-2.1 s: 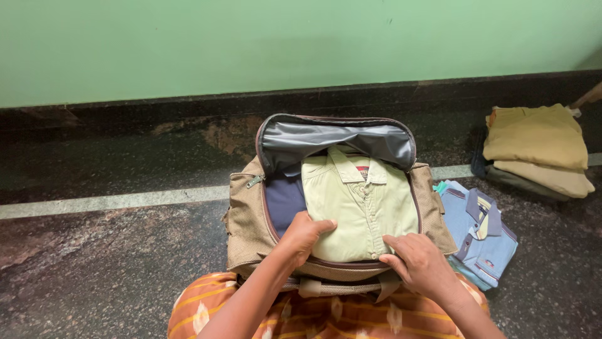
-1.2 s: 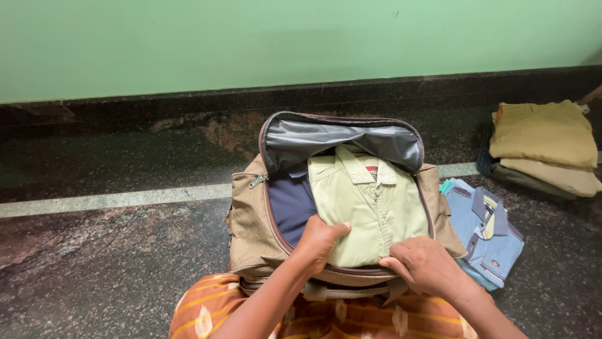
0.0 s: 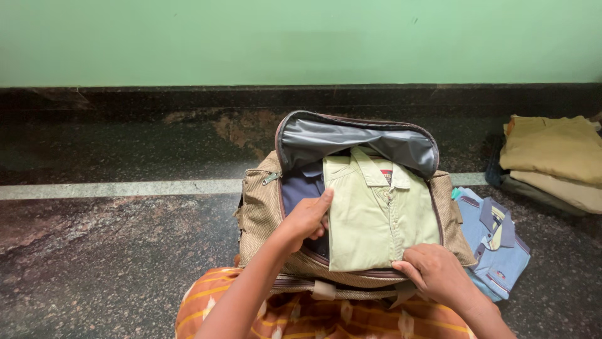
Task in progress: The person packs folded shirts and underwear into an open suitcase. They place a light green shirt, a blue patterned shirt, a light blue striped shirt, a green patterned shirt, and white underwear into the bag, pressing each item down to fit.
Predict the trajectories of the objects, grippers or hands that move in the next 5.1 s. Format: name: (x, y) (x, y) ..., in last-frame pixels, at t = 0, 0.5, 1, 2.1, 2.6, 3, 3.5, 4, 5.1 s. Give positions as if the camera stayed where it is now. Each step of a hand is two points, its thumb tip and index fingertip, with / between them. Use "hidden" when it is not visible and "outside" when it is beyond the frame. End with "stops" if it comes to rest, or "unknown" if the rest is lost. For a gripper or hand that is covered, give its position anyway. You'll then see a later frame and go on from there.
left hand: (333, 189)/(336, 218) (364, 203)/(364, 193) (368, 207)/(369, 198) (397, 193)/(415, 188) (380, 199)/(398, 206) (363, 296)/(342, 281) (362, 304)/(367, 274) (364, 294)/(345, 272) (383, 201)/(377, 166)
right hand: (397, 264)/(414, 267) (395, 266)/(412, 269) (398, 273)/(414, 273) (399, 203)/(415, 173) (386, 213)/(399, 180) (381, 234)/(399, 182) (389, 268)/(391, 186) (394, 230)/(398, 193) (381, 172)/(394, 179)

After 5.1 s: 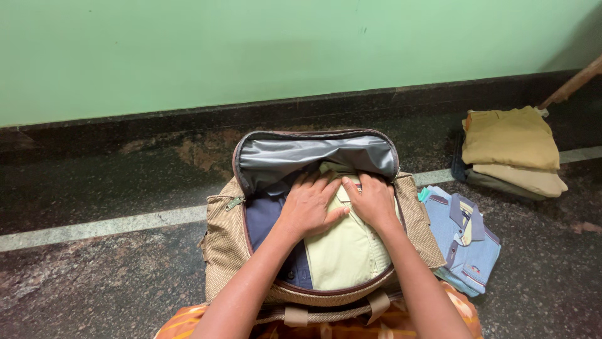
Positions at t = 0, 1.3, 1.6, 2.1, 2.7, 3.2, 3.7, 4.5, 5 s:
left hand: (348, 210)/(339, 176) (306, 179)/(304, 173) (314, 184)/(308, 171) (361, 213)/(337, 175) (358, 211)/(338, 176) (356, 209)/(338, 176) (351, 207)/(339, 177) stops
right hand: (345, 180)/(359, 185) (359, 202)/(373, 186) (358, 206)/(372, 184) (357, 206)/(373, 181) (355, 192)/(378, 172) (370, 260)/(359, 196) (362, 279)/(353, 197) (359, 275)/(354, 196) (349, 266)/(354, 194)

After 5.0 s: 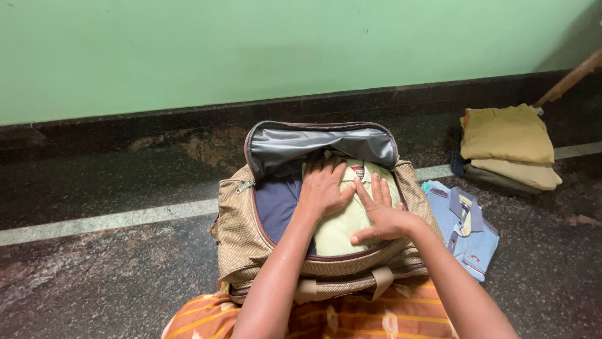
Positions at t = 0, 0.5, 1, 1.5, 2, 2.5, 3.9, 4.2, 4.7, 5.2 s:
left hand: (354, 186)/(344, 162) (353, 183)/(345, 161) (309, 160)/(311, 153) (313, 172)/(310, 171) (314, 167)/(307, 167) (313, 168)/(306, 167) (314, 198)/(306, 186) (321, 271)/(304, 261) (312, 269)/(307, 260) (319, 263)/(309, 256)
right hand: (354, 246)/(357, 180) (344, 249)/(357, 179) (345, 251)/(358, 180) (346, 251)/(359, 180) (349, 246)/(360, 181) (326, 202)/(339, 163) (324, 193)/(337, 165) (322, 194)/(335, 165) (337, 260)/(326, 184) (332, 259)/(317, 186)

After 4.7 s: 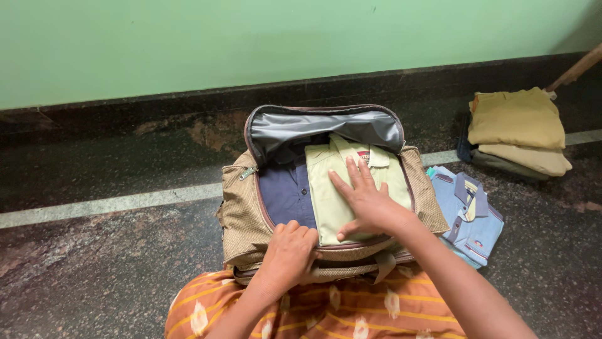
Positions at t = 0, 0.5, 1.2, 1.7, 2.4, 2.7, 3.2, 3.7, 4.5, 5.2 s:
light green folded shirt: (356, 193) (359, 189) (362, 190) (373, 185) stops
blue patterned shirt with purple collar: (468, 216) (468, 216) (468, 216) (468, 216) (468, 205) (468, 205) (481, 186) (518, 173) (293, 175) (290, 174)
left hand: (316, 253)/(311, 244) (322, 248)/(313, 241) (371, 209)/(364, 175) (383, 204)/(376, 165) (382, 201)/(375, 165) (381, 200)/(375, 164) (379, 199)/(372, 166) (373, 207)/(370, 175) (286, 239)/(282, 223) (297, 257)/(289, 241)
right hand: (341, 246)/(331, 171) (336, 245)/(322, 173) (408, 208)/(411, 183) (467, 229)/(477, 218) (448, 239)/(455, 214) (449, 235)/(453, 213) (502, 204)/(505, 193) (553, 187)/(548, 172) (307, 208)/(296, 187) (305, 231)/(290, 199)

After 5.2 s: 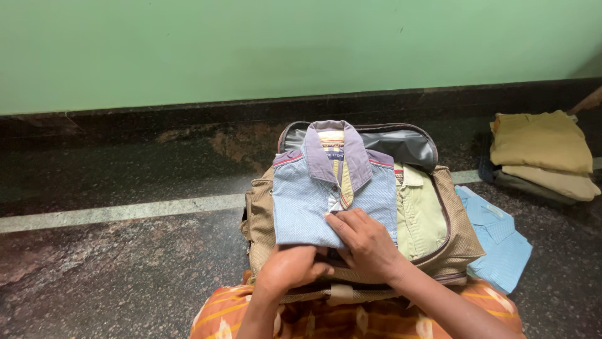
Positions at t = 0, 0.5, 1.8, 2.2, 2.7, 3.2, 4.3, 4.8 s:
left hand: (331, 273)/(322, 256) (332, 276)/(329, 265) (332, 276)/(322, 273) (332, 273)/(322, 271) (341, 262)/(324, 259) (313, 261)/(301, 255) (309, 265)/(295, 250) (289, 258)/(284, 238)
right hand: (343, 247)/(330, 215) (333, 254)/(322, 223) (377, 248)/(364, 204) (304, 226)/(288, 196) (312, 221)/(293, 199) (314, 226)/(295, 199) (316, 234)/(295, 198) (315, 231)/(297, 202)

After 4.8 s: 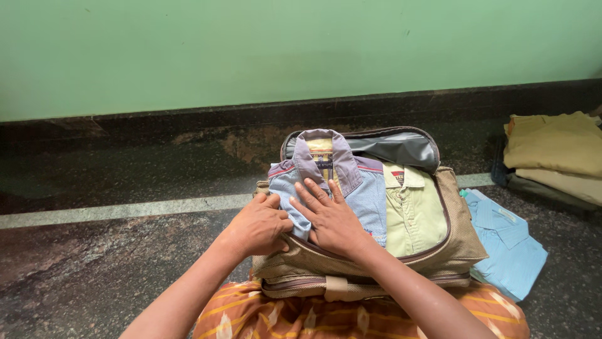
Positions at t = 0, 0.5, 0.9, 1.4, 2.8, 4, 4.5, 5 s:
blue patterned shirt with purple collar: (329, 196) (330, 197) (330, 197) (329, 198) (331, 200) (334, 204) (335, 210) (332, 211)
left hand: (284, 253)/(280, 234) (283, 251)/(278, 235) (283, 250)/(278, 234) (277, 252)/(279, 237) (287, 156)/(285, 160) (279, 138)/(277, 142) stops
right hand: (311, 228)/(293, 199) (305, 244)/(296, 234) (306, 241)/(298, 237) (298, 242)/(295, 220) (289, 208)/(283, 174) (289, 194)/(291, 190) (297, 192)/(313, 164) (296, 188)/(322, 180)

